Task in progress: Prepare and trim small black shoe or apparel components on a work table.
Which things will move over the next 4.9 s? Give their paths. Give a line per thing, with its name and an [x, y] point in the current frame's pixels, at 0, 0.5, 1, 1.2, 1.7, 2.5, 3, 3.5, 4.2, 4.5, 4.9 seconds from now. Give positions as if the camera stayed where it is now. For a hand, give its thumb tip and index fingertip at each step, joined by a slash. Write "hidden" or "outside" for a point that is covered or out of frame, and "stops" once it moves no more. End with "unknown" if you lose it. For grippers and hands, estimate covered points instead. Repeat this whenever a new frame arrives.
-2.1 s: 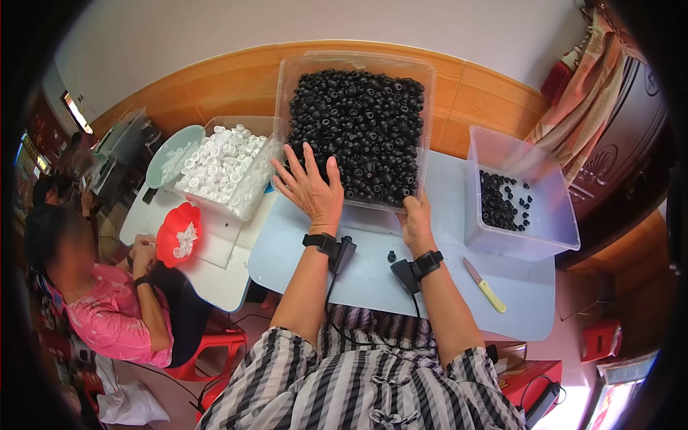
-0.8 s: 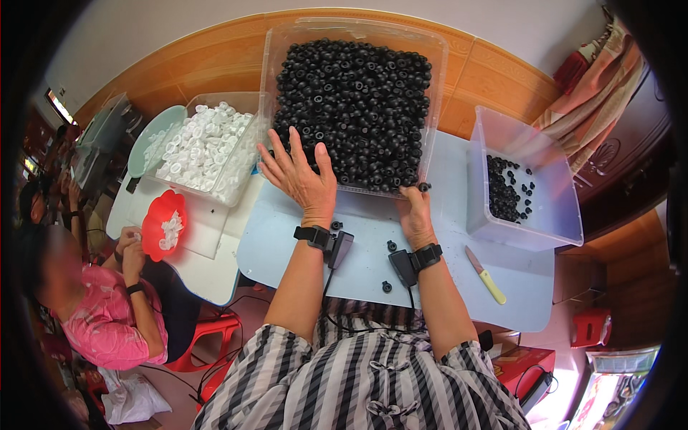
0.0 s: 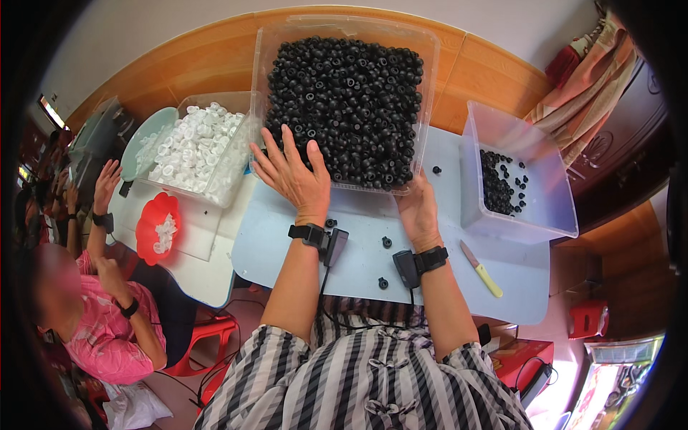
right hand: [416, 178]/[407, 157] [391, 250]/[392, 224] [386, 257]/[386, 236] [383, 271]/[381, 252] [380, 207]/[374, 204] [432, 167]/[385, 151] [428, 170]/[389, 154] [426, 168]/[389, 152] [425, 168]/[388, 150] [423, 168]/[387, 148] [422, 168]/[393, 151]

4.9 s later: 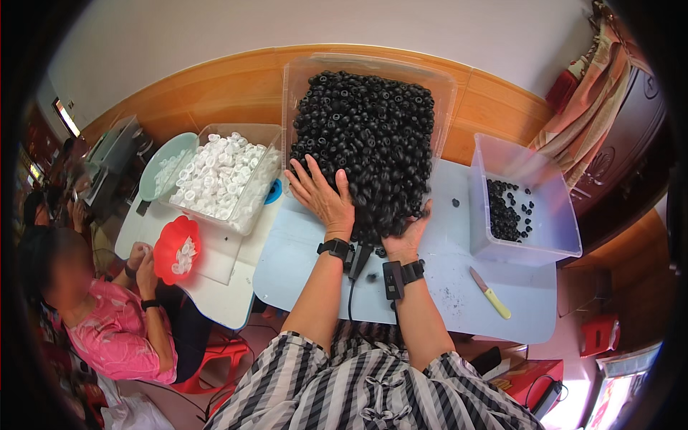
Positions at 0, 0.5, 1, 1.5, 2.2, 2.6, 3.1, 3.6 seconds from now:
right hand: [432, 200]/[405, 185] [430, 201]/[401, 186] [430, 199]/[405, 186] [430, 197]/[409, 185] [429, 199]/[406, 185] [431, 201]/[410, 189] [433, 200]/[417, 193] [439, 199]/[423, 193]

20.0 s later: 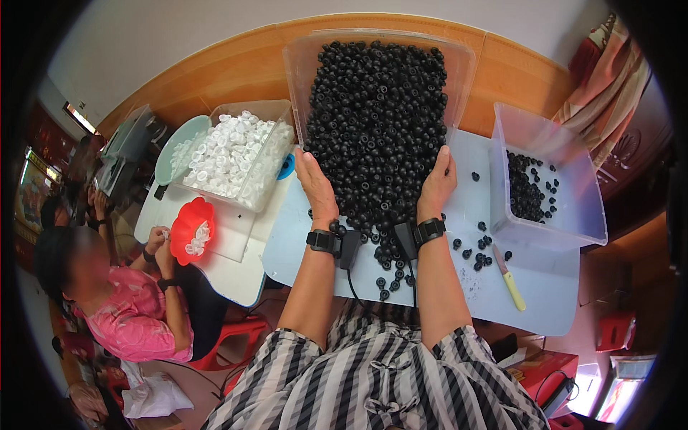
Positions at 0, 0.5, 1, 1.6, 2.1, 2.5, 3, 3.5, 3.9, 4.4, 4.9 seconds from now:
left hand: [306, 155]/[300, 149] [298, 157]/[299, 149] [290, 158]/[299, 156] [298, 158]/[305, 156] stops
right hand: [446, 148]/[442, 149] [446, 147]/[441, 148] [445, 147]/[440, 148] [448, 149]/[442, 149] [448, 147]/[442, 149] [447, 149]/[439, 150] [457, 155]/[447, 151] [462, 156]/[447, 156] [461, 157]/[450, 153] [466, 160]/[452, 156] [475, 160]/[461, 152]

